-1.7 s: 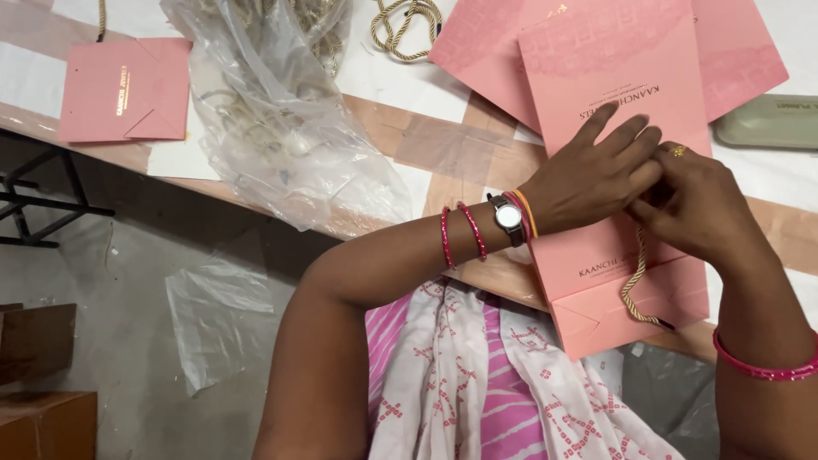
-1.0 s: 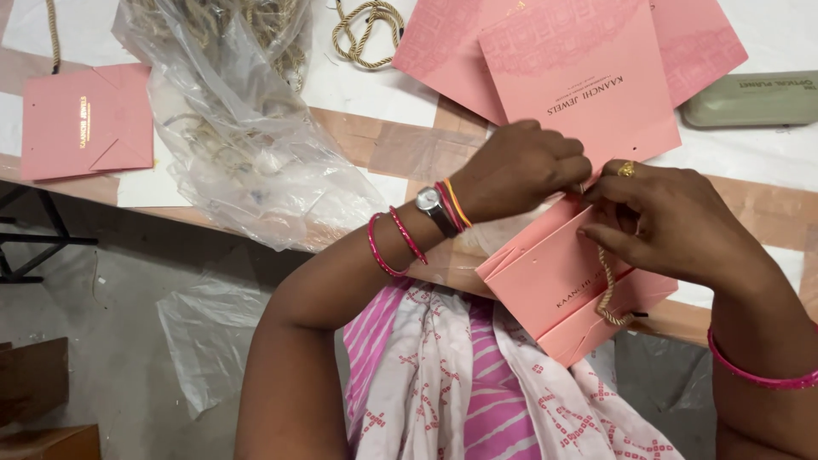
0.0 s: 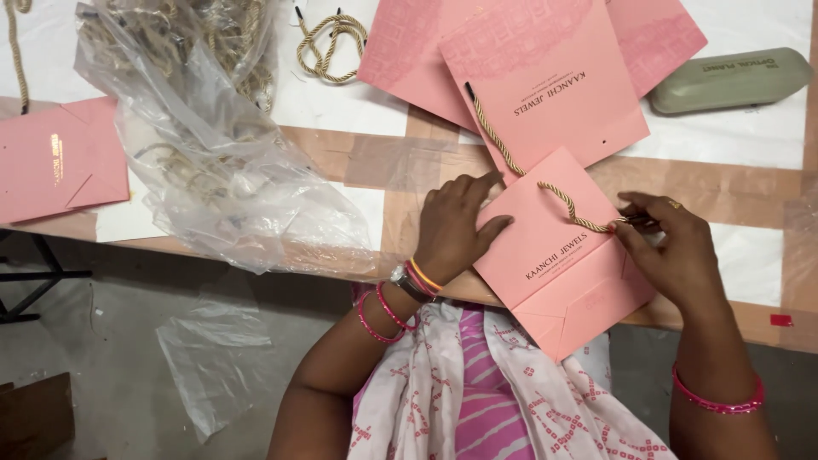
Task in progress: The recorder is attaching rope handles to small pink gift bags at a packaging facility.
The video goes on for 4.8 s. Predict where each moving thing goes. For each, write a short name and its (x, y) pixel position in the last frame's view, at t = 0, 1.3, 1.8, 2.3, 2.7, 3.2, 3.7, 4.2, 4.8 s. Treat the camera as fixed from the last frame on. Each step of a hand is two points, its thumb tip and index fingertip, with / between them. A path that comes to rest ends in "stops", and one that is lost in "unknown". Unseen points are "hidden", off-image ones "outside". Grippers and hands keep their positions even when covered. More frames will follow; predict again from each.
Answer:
small pink gift bag: (565, 253) (562, 263) (560, 254) (568, 259) (561, 262) (504, 196) (531, 208) (541, 198) (540, 189)
gold twisted rope handle: (569, 211) (545, 200) (584, 208) (567, 219) (562, 209) (531, 158) (562, 169) stops
left hand: (507, 220)/(495, 177) (538, 190)/(536, 181) (512, 196)/(513, 164) (504, 238)/(492, 202) (501, 231)/(492, 219) (451, 233)/(443, 233) (482, 270)/(477, 262) (488, 281)/(514, 246) (488, 288)/(507, 243)
right hand: (617, 227)/(623, 199) (551, 217)/(546, 209) (656, 245)/(651, 228) (618, 275)/(613, 237) (595, 265)/(591, 230) (554, 273)/(538, 257) (528, 271)/(533, 272) (522, 276)/(529, 275) (520, 264)/(525, 261)

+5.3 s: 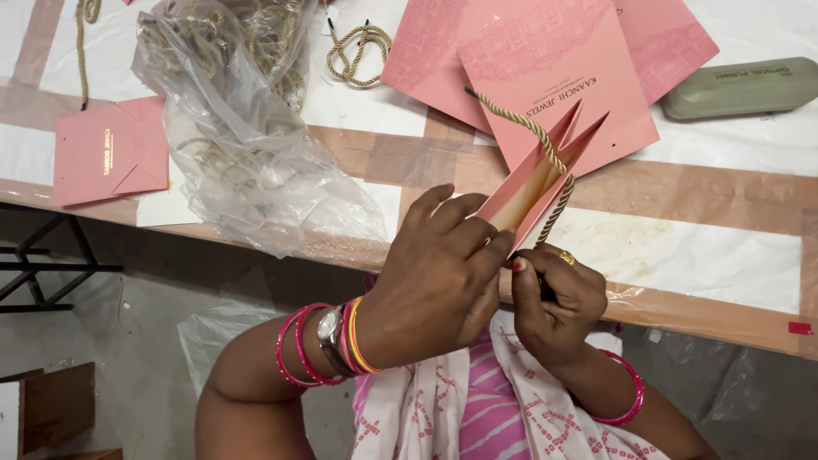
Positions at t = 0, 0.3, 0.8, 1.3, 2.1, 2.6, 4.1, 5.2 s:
small pink gift bag: (537, 185) (529, 192) (533, 190) (533, 200) (575, 227) (567, 271) (519, 187) (519, 187)
gold twisted rope handle: (560, 169) (554, 172) (555, 167) (546, 178) (583, 204) (593, 215) (476, 108) (476, 108)
gold twisted rope handle: (357, 57) (357, 57) (357, 57) (357, 57) (357, 57) (357, 57) (357, 57) (578, 300)
left hand: (490, 279)/(508, 237) (495, 282)/(502, 238) (494, 286)/(511, 227) (490, 291)/(508, 245) (518, 293)/(518, 294) (505, 243)/(505, 240) (391, 132)/(383, 109) (557, 326)/(554, 315)
right hand: (521, 259)/(514, 260) (512, 257)/(513, 252) (522, 259)/(518, 270) (505, 270)/(523, 250) (543, 310)/(542, 286) (550, 337)/(551, 310) (574, 225)/(587, 187) (678, 231)/(657, 236)

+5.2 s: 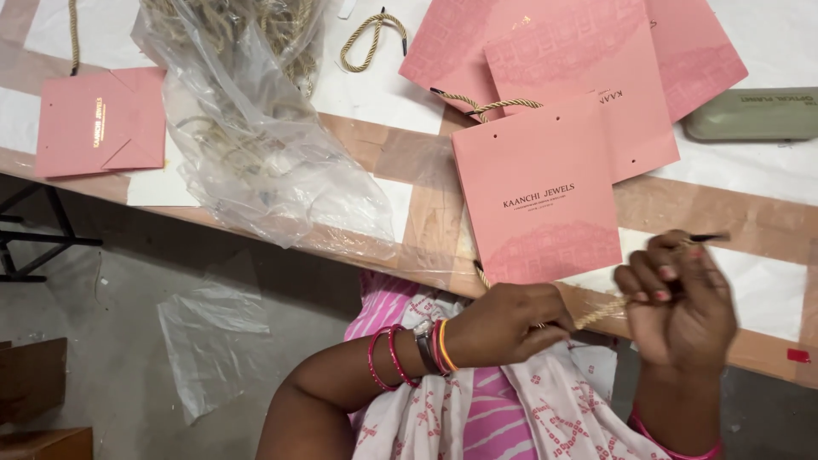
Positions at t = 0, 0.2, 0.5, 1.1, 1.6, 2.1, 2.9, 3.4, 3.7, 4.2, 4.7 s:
small pink gift bag: (537, 192) (537, 192) (539, 206) (572, 189) (589, 184) (590, 184) (592, 174) (582, 175) (578, 171) stops
gold twisted rope handle: (498, 105) (498, 105) (450, 114) (486, 155) (502, 164) (507, 164) (512, 167) (501, 172) (497, 173) (491, 170) (490, 171)
gold twisted rope handle: (598, 314) (631, 307) (537, 304) (582, 295) (582, 308) (579, 311) (600, 295) (577, 292) (563, 293) (580, 282) (568, 288)
left hand: (566, 337)/(564, 326) (555, 267)/(557, 246) (536, 158)/(527, 120) (536, 212)/(557, 194) (555, 225)/(578, 189) (561, 223)/(573, 211) (580, 225)/(576, 214) (559, 222)/(572, 215) (563, 221)/(567, 210) (551, 225)/(563, 219) (558, 229)/(565, 211)
right hand: (695, 249)/(673, 253) (711, 257)/(681, 260) (570, 250)/(557, 250) (594, 233)/(595, 217) (597, 225)/(609, 223) (592, 221)/(604, 226) (606, 212)/(613, 208) (594, 211)/(598, 214) (585, 213)/(592, 214) (594, 216)/(595, 210) (578, 224)/(571, 222)

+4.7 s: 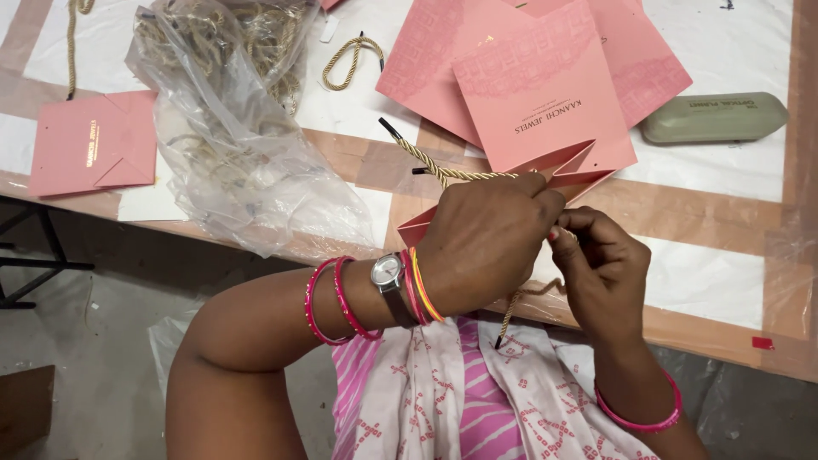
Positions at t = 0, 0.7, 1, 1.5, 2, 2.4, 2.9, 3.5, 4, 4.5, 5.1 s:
small pink gift bag: (550, 175) (557, 182) (557, 183) (560, 189) (551, 176) (563, 179) (542, 219) (510, 249) (507, 215) (505, 206) (506, 206)
gold twisted rope handle: (470, 176) (471, 182) (472, 188) (484, 178) (483, 175) (469, 132) (486, 109) (500, 227) (484, 173) (477, 160) (479, 165)
gold twisted rope handle: (546, 287) (548, 293) (543, 298) (558, 283) (539, 286) (527, 266) (553, 215) (540, 171) (523, 172) (520, 164) (531, 170)
left hand: (536, 231)/(542, 214) (536, 235)/(546, 221) (535, 240)/(545, 226) (539, 254)/(543, 226) (534, 233)/(539, 213) (543, 205)/(551, 204) (542, 203)/(540, 198) (488, 113)/(478, 74) (482, 248)/(470, 234) (477, 236)/(468, 218) (473, 243)/(474, 218)
right hand: (557, 227)/(551, 225) (569, 229)/(567, 239) (568, 231)/(571, 240) (572, 228)/(580, 250) (557, 214)/(563, 225) (546, 225)/(577, 205) (550, 261)/(550, 239) (556, 258)/(559, 238) (566, 240)/(584, 221) (559, 305)/(534, 279) (539, 247)/(545, 237)

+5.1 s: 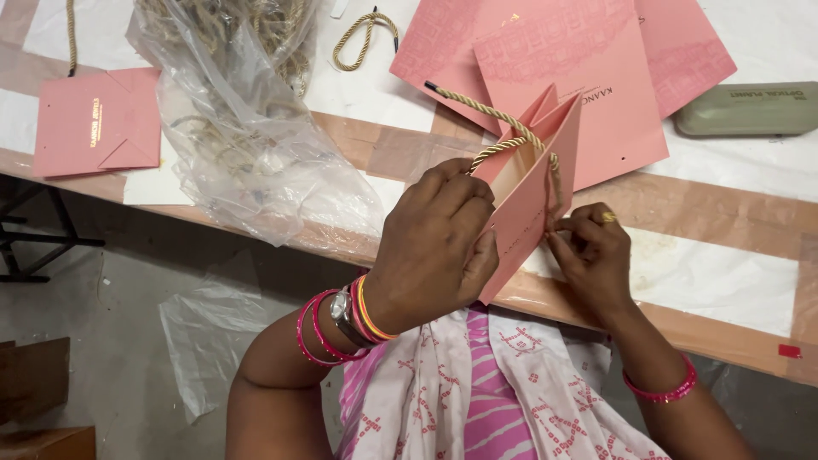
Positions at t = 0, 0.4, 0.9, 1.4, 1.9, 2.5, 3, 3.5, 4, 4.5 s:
small pink gift bag: (524, 194) (517, 195) (536, 197) (544, 193) (562, 194) (579, 191) (584, 193) (579, 193) (575, 193) (567, 203)
gold twisted rope handle: (496, 149) (492, 151) (510, 160) (514, 168) (529, 178) (546, 181) (554, 180) (555, 179) (548, 176) (541, 173)
gold twisted rope handle: (547, 153) (562, 175) (573, 162) (580, 166) (596, 172) (610, 174) (608, 168) (599, 164) (596, 166) (596, 171)
left hand: (488, 233)/(489, 206) (483, 265)/(480, 211) (524, 280)/(517, 232) (528, 267)/(530, 240) (538, 276)/(545, 240) (553, 287)/(563, 241) (561, 277)/(564, 241) (557, 280)/(562, 237) (549, 274)/(556, 234) (540, 261)/(529, 260)
right hand: (552, 235)/(559, 224) (598, 295)/(592, 281) (573, 262)/(578, 255) (562, 258)/(573, 248) (569, 269)/(578, 264) (574, 274)/(581, 276) (574, 272)/(566, 281) (571, 270)/(568, 277) (555, 263)/(551, 272) (556, 253)/(569, 252)

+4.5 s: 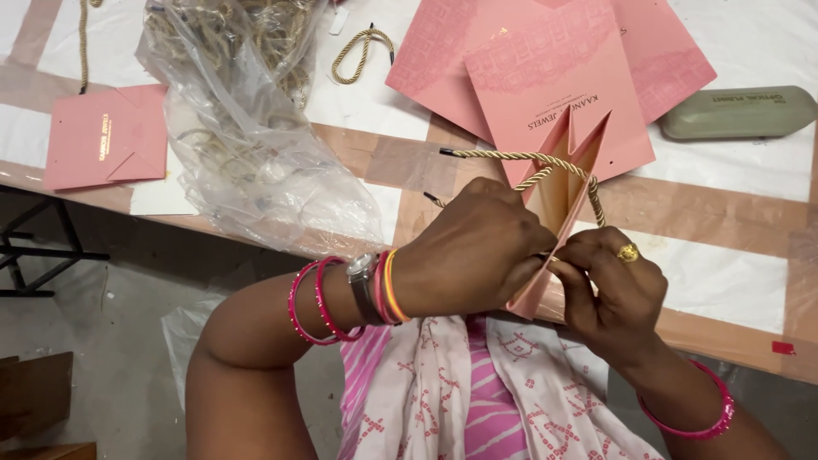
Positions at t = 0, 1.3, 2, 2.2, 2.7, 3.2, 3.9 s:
small pink gift bag: (559, 207) (598, 226) (590, 239) (580, 234) (580, 245) (597, 251) (562, 232)
gold twisted rope handle: (533, 179) (586, 192) (576, 219) (566, 207) (564, 213) (583, 235) (564, 169)
gold twisted rope handle: (585, 176) (613, 190) (618, 187) (615, 181) (588, 197) (622, 203) (590, 180)
left hand: (534, 263)/(523, 262) (536, 251)/(546, 241) (471, 168)/(474, 146) (566, 148)/(572, 87) (555, 201)/(549, 191) (561, 218)/(575, 162) (557, 173)/(555, 164)
right hand: (550, 256)/(562, 255) (544, 305)/(542, 259) (567, 300)/(554, 275) (563, 294)/(554, 261) (551, 317)/(550, 288) (570, 304)/(564, 286) (527, 281)/(537, 257)

